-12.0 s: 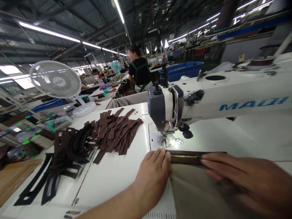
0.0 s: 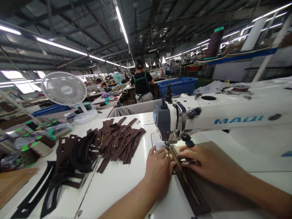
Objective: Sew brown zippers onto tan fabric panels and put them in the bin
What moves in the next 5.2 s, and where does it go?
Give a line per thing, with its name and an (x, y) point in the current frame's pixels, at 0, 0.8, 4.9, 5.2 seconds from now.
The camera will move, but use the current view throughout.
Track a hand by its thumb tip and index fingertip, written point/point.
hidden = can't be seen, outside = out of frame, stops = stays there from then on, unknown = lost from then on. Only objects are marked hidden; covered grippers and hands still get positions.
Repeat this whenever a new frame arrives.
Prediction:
tan fabric panel with brown zipper: (210, 173) (216, 170) stops
small metal thread snips: (186, 160) (184, 171) (207, 200) (197, 200)
right hand: (189, 162)/(181, 160) (189, 168)/(173, 156) (208, 186)/(189, 170) (196, 186)/(180, 170)

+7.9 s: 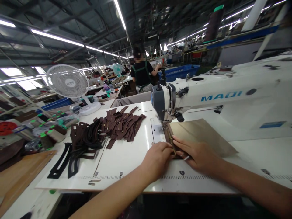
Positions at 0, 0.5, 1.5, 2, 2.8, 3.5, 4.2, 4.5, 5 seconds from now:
tan fabric panel with brown zipper: (197, 137) (196, 135) (191, 128) (190, 126) (190, 131) (190, 127) (188, 123) (187, 121) (186, 120)
small metal thread snips: (186, 158) (184, 155) (178, 141) hidden hidden (176, 147) (174, 139) (172, 134) (171, 133)
left hand: (175, 155)/(175, 151) (173, 153)/(171, 144) (171, 143)/(169, 136) (171, 143)/(169, 134) (170, 142)/(172, 136) (167, 139)/(169, 140) (165, 137)/(167, 140) (164, 134)/(166, 135) (163, 132)/(165, 134)
right hand: (180, 151)/(171, 143) (179, 146)/(171, 140) (176, 136)/(169, 133) (176, 128)/(176, 129) (170, 123)/(172, 128) (180, 141)/(169, 137) (178, 136)/(169, 136) (174, 131)/(167, 131) (175, 130)/(167, 130)

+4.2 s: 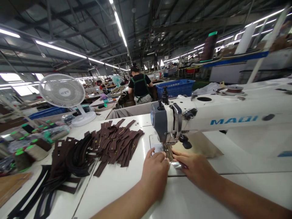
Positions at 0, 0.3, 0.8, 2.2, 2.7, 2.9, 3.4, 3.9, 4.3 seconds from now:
tan fabric panel with brown zipper: (194, 146) (192, 143) (192, 142) (206, 184) (204, 179) (205, 183) (213, 197) (209, 192) (207, 186)
small metal thread snips: (178, 165) (175, 158) (174, 157) hidden hidden hidden hidden hidden hidden
left hand: (168, 163)/(171, 167) (166, 158)/(168, 159) (165, 156)/(167, 158) (177, 171)/(170, 157) (179, 171)/(173, 158) (176, 169)/(173, 158) (175, 166)/(174, 160) (175, 166)/(173, 161) (175, 166)/(172, 162)
right hand: (183, 161)/(172, 161) (178, 154)/(169, 154) (179, 152)/(169, 152) (178, 150)/(175, 150) unknown

